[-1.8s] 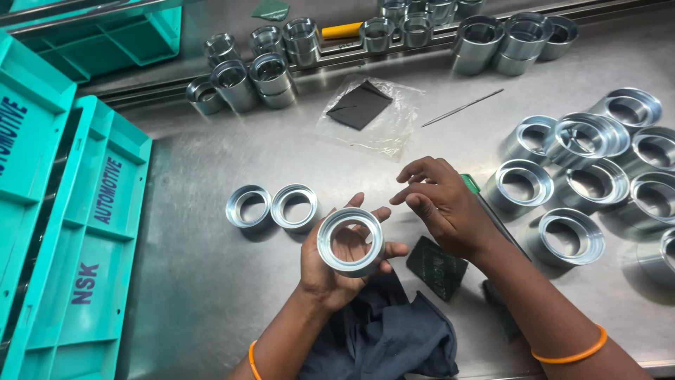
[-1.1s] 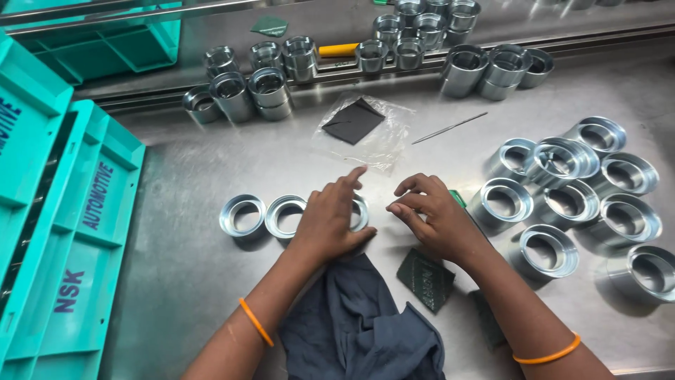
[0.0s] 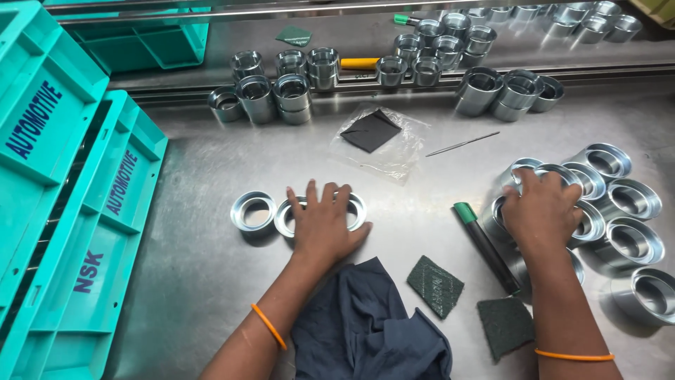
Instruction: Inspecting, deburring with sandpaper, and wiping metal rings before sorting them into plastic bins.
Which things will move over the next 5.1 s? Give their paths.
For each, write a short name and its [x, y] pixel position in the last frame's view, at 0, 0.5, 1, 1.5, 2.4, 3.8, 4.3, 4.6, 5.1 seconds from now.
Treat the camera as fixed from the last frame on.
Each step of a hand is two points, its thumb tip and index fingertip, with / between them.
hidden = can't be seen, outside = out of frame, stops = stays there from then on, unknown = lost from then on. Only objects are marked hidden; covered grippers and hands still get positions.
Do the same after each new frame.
shiny steel ring: [295, 217] [245, 243] stops
shiny steel ring: [344, 211] [284, 212] stops
shiny steel ring: [551, 182] [427, 190] [424, 217] [418, 220] [388, 217] [331, 215] [325, 220] stops
shiny steel ring: [503, 213] [503, 213] [503, 213] [503, 213] [503, 213] [501, 194] [417, 229] stops
left hand: [368, 226]/[344, 187] [376, 211]/[344, 185] [429, 252]/[423, 232] [430, 257]/[426, 245] [353, 208]/[381, 215] [360, 230]/[359, 202] [424, 251]/[426, 243] [425, 254]/[419, 241] [434, 265]/[427, 245]
right hand: [506, 193]/[519, 176] [438, 204]/[430, 175] [420, 227]/[405, 211] [414, 229]/[402, 203] [413, 221]/[397, 224] [477, 206]/[477, 189] [418, 226]/[405, 198] [413, 230]/[405, 203] [414, 233]/[398, 219]

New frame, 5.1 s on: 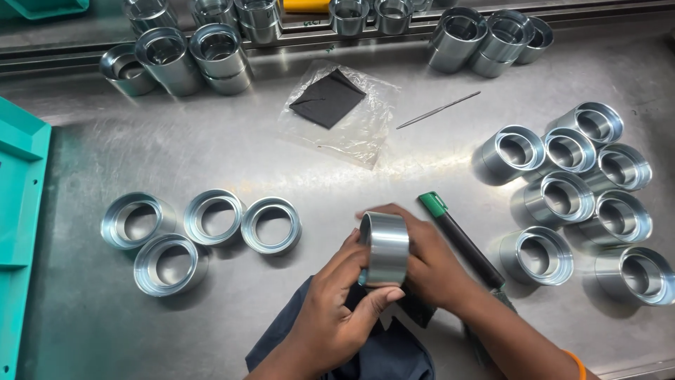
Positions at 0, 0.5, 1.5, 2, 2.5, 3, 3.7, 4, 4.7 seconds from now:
shiny steel ring: [384, 249] [374, 249] [323, 245] [330, 262] [328, 241] [260, 228] stops
shiny steel ring: [512, 153] [512, 153] [512, 153] [512, 153] [510, 164] [376, 256] [385, 257] [385, 256] [328, 249]
left hand: [403, 295]/[394, 266] [389, 281]/[386, 261] [269, 217]/[324, 204] [305, 226]/[311, 199] [368, 248]/[352, 179] [352, 240]/[352, 227] [399, 301]/[392, 273] [400, 299]/[390, 272] [284, 219]/[329, 210]
right hand: [378, 243]/[358, 224] [379, 244]/[358, 213] [345, 294]/[334, 259] [378, 318]/[337, 279] [471, 180]/[469, 152] [405, 237]/[383, 208] [373, 248]/[359, 232] [371, 251]/[358, 228] [353, 277]/[344, 228]

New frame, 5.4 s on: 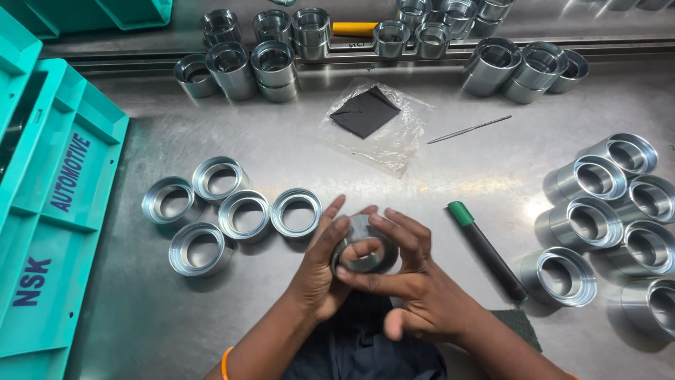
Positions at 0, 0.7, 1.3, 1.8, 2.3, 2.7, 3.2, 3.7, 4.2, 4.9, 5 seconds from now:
shiny steel ring: [364, 248] [338, 193] [278, 200] stops
shiny steel ring: [582, 225] [582, 230] [470, 185] [419, 241] [415, 245] [414, 242] [412, 241] [378, 223] [362, 238] [355, 234] [345, 229]
left hand: [337, 215]/[345, 200] [355, 193]/[343, 166] [394, 232]/[372, 199] [426, 276]/[419, 257] [428, 275]/[420, 253] [425, 274]/[419, 255] [426, 272]/[420, 251] [339, 211]/[373, 214] [313, 211]/[376, 215] [383, 255]/[363, 182] [376, 248]/[362, 180]
right hand: [391, 327]/[352, 273] [551, 204]/[585, 189] [483, 191]/[476, 154] [411, 240]/[397, 224] [406, 240]/[395, 216] [408, 237]/[403, 203] [403, 243]/[387, 217] [403, 226]/[386, 218] [385, 282]/[384, 258] [507, 191]/[547, 162] [532, 191]/[560, 169]

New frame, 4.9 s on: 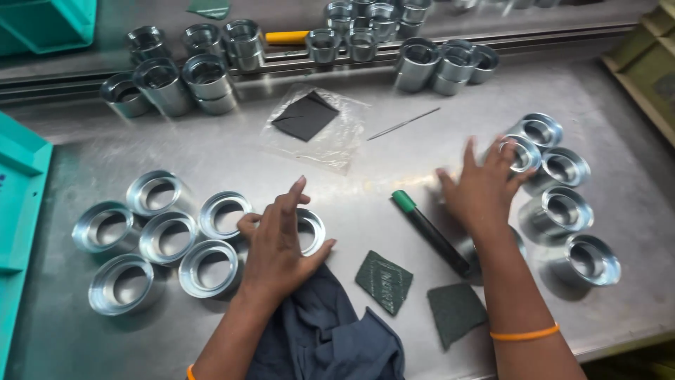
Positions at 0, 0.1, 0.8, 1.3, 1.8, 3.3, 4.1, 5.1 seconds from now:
shiny steel ring: [301, 232] [291, 230] [237, 228] stops
shiny steel ring: [515, 156] [510, 156] [346, 248] [366, 229] [359, 231] [317, 256] [349, 279] [354, 275]
dark green abrasive pad with print: [384, 282] [384, 282] [384, 282] [384, 282] [384, 282] [393, 264] [334, 247] [362, 240]
left hand: [332, 248]/[296, 179] [325, 243]/[297, 178] [351, 237]/[359, 246] [379, 263]/[373, 243] [373, 262]/[370, 246] [341, 271]/[336, 262] [357, 302]/[352, 283] [363, 302]/[364, 280]
right hand: [441, 171]/[471, 140] [463, 169]/[484, 145] [361, 223]/[337, 209] [362, 231]/[349, 217] [360, 228]/[344, 199] [357, 220]/[363, 217] [318, 208]/[297, 219] [271, 273]/[263, 257]

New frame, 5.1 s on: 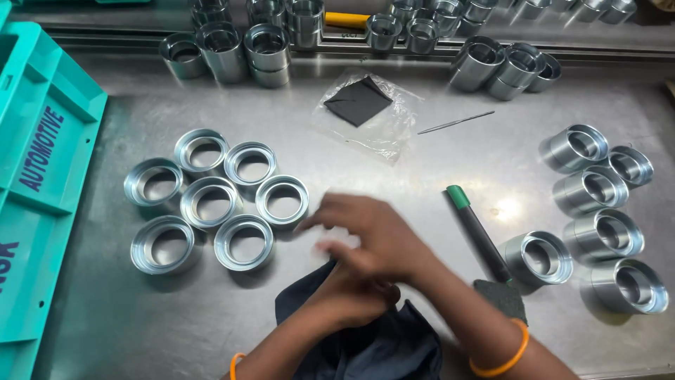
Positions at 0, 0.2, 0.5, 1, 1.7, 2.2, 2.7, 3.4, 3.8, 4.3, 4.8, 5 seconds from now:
shiny steel ring: [384, 263] [385, 263] [386, 224] [374, 220] [370, 218] [328, 207] [319, 214] [315, 232] [321, 205] [293, 190] [286, 187] [286, 187]
shiny steel ring: [594, 190] [594, 190] [594, 190] [594, 190] [594, 190] [594, 190] [594, 190] [594, 190] [577, 196] [469, 161] [370, 202] [376, 205]
left hand: [388, 292]/[390, 272] [391, 282]/[388, 258] [396, 264]/[392, 252] [383, 238]/[380, 231] [372, 236]/[373, 224] [293, 200]/[322, 198] [268, 194]/[321, 180] [289, 218]/[279, 160] [344, 210]/[340, 156] [335, 196]/[327, 167] [374, 230]/[363, 217] [379, 234]/[375, 218]
right hand: [316, 246]/[302, 232] [354, 182]/[339, 196] [390, 159]/[381, 153] [358, 219]/[362, 178] [362, 212]/[352, 182] [352, 201]/[338, 203] [325, 257]/[317, 229] [347, 289]/[355, 271] [494, 174]/[539, 155] [468, 162]/[474, 135] [372, 208]/[357, 195] [376, 206]/[366, 186]

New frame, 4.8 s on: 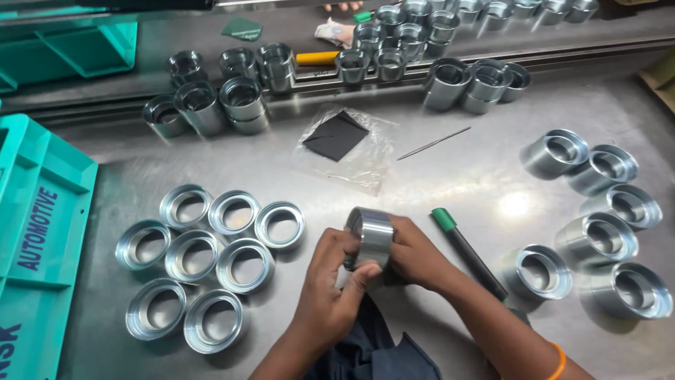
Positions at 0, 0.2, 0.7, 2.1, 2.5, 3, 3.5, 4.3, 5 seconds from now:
shiny steel ring: [369, 239] [373, 237] [372, 238] [310, 282] [321, 302] [325, 297] [326, 305] [390, 288] [392, 275]
left hand: [376, 267]/[363, 252] [382, 271]/[376, 252] [390, 274]/[382, 243] [353, 266]/[338, 251] [360, 275]/[346, 257] [358, 278]/[343, 261] [362, 274]/[347, 259] [402, 293]/[388, 272] [398, 296]/[384, 276]
right hand: [373, 237]/[356, 225] [376, 237]/[364, 217] [375, 243]/[360, 223] [366, 262]/[341, 233] [366, 280]/[340, 243] [370, 304]/[342, 247] [381, 319]/[343, 270] [372, 258]/[368, 227] [371, 258]/[365, 222]

